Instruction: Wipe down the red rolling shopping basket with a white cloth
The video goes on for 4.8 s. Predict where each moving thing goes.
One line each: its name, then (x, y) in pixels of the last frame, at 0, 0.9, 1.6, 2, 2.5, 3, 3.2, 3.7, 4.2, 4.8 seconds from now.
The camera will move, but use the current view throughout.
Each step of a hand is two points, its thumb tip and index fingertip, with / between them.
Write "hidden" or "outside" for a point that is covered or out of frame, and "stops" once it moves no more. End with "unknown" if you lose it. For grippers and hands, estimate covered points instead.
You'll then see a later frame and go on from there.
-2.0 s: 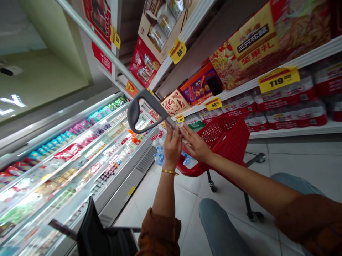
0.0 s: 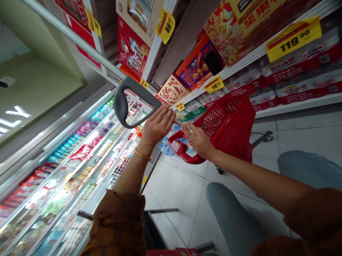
small white cloth: (187, 133) (201, 146) (183, 132) (185, 124) (189, 137) (202, 145) (206, 148) (199, 142) (202, 141) (209, 136)
left hand: (172, 121)/(178, 115) (172, 120)/(178, 114) (172, 121)/(178, 114) (172, 121)/(178, 114) (173, 120)/(179, 113) (173, 119)/(178, 113) (172, 119)/(178, 112) (172, 120)/(178, 114) (169, 121)/(177, 114) (177, 128)/(184, 122)
right hand: (189, 138)/(184, 125) (199, 141)/(193, 130) (180, 132)/(176, 115) (186, 134)/(180, 122) (190, 137)/(185, 129) unknown

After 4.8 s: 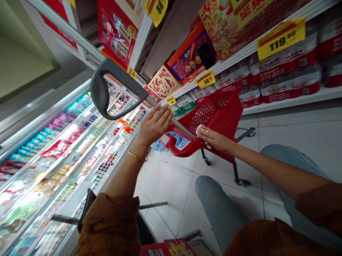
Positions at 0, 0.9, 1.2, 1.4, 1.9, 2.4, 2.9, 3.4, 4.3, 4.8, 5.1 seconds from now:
red rolling shopping basket: (213, 122) (209, 121) (209, 122) (209, 123) (211, 125) (210, 127) (208, 127) (207, 127) (210, 125) (211, 123) (212, 118)
small white cloth: (200, 131) (199, 139) (202, 142) (202, 142) (205, 142) (205, 141) (188, 140) (194, 142) (203, 139) (204, 141) (204, 137)
left hand: (168, 122)/(176, 115) (197, 149)/(194, 136) (195, 149)/(193, 137) (193, 150)/(193, 138) (188, 154)/(191, 143) (187, 155)/(190, 145) (188, 155)/(190, 146) (188, 155)/(191, 145) (194, 152)/(199, 141) (200, 146)/(203, 137) (199, 141)/(203, 133)
right hand: (206, 140)/(197, 135) (199, 140)/(192, 136) (197, 139)/(193, 136) (196, 140)/(193, 136) (200, 141)/(197, 136) (201, 140)/(195, 140) (190, 149)/(184, 138) (197, 145)/(191, 143) (204, 145)/(199, 139) (203, 147)/(203, 137) (203, 142)/(204, 132)

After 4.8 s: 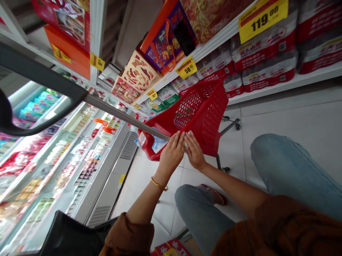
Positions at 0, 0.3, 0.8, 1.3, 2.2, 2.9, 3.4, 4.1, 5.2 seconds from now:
red rolling shopping basket: (193, 119) (193, 113) (192, 109) (191, 105) (193, 104) (196, 102) (195, 105) (198, 103) (200, 104)
small white cloth: (186, 142) (186, 136) (187, 127) (187, 123) (188, 124) (194, 123) (195, 118) (195, 123) (196, 118)
left hand: (182, 147)/(186, 137) (181, 141)/(185, 131) (183, 130)/(187, 121) (182, 125)/(185, 119) (178, 130)/(183, 124) (181, 131)/(188, 123) (183, 135)/(187, 129) (188, 132)/(191, 126) (195, 128)/(194, 121)
right hand: (186, 148)/(185, 137) (186, 142)/(186, 131) (188, 132)/(188, 120) (188, 129)/(188, 118) (186, 133)/(185, 125) (192, 132)/(192, 124) (195, 125)/(197, 116) (195, 131)/(192, 124) (196, 126)/(193, 120)

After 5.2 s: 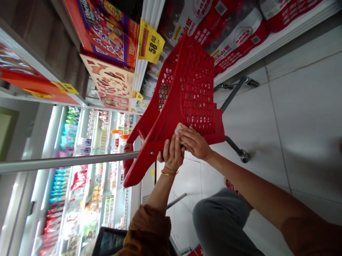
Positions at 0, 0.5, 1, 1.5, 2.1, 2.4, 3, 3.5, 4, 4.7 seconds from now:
small white cloth: (180, 131) (187, 133) (195, 132) (184, 127) (198, 134) (207, 134) (206, 130) (207, 129) (205, 136) (217, 133)
left hand: (183, 147)/(178, 137) (178, 145)/(177, 138) (180, 144)/(179, 138) (186, 143)/(184, 134) (186, 142)/(187, 134) stops
right hand: (184, 145)/(176, 137) (192, 143)/(185, 138) (200, 142)/(194, 136) (188, 142)/(180, 133) (205, 143)/(198, 138) (211, 144)/(204, 139) (207, 132)/(207, 127) (205, 135)/(204, 125) (200, 140)/(200, 140) (215, 137)/(211, 129)

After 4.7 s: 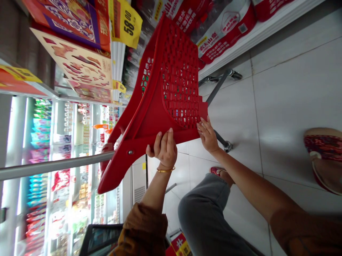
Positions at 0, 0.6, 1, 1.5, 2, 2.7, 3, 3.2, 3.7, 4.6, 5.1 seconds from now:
red rolling shopping basket: (162, 97) (163, 96) (163, 98) (163, 100) (163, 99) (155, 95) (157, 93) (157, 94) (159, 95) (162, 92) (160, 95)
small white cloth: (201, 128) (189, 129) (185, 127) (195, 126) (165, 118) (163, 105) (161, 108) (155, 115) (156, 114) (158, 111) (147, 123)
left hand: (170, 137)/(171, 130) (171, 137)/(172, 129) (171, 137)/(172, 129) (170, 138)/(172, 129) (171, 138)/(173, 129) (159, 127)/(140, 110) (153, 116)/(128, 110) (156, 120)/(133, 112) (158, 142)/(137, 123) (163, 137)/(137, 122) (164, 142)/(138, 125)
right hand: (199, 132)/(195, 124) (187, 133)/(185, 123) (184, 134)/(179, 127) (194, 130)/(191, 121) (166, 119)/(154, 112) (161, 108)/(153, 97) (160, 112)/(152, 100) (156, 123)/(147, 109) (150, 145)/(138, 130) (157, 113)/(149, 101) (149, 127)/(135, 122)

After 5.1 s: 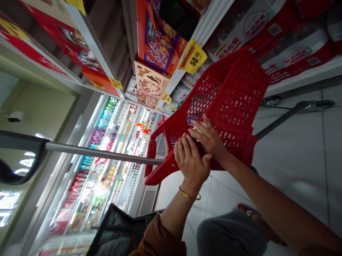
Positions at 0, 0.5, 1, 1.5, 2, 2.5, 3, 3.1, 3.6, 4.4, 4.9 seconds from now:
small white cloth: (196, 134) (209, 117) (199, 135) (209, 120) (190, 129) (190, 127) (196, 118) (198, 116) (198, 118) (222, 145) (222, 147)
left hand: (211, 155)/(190, 134) (208, 155)/(189, 135) (208, 155)/(188, 135) (207, 156)/(188, 136) (207, 155)/(189, 137) (207, 155)/(188, 137) (206, 156)/(188, 137) (206, 156)/(188, 137) (199, 152)/(185, 136) (206, 161)/(214, 146) (194, 167)/(207, 151)
right hand: (196, 138)/(187, 131) (207, 118)/(202, 109) (198, 136)/(194, 127) (205, 125)/(198, 117) (191, 133)/(182, 128) (188, 134)/(181, 133) (196, 121)/(190, 122) (197, 120)/(191, 121) (196, 123)/(190, 122) (216, 148)/(219, 139) (218, 148)/(221, 139)

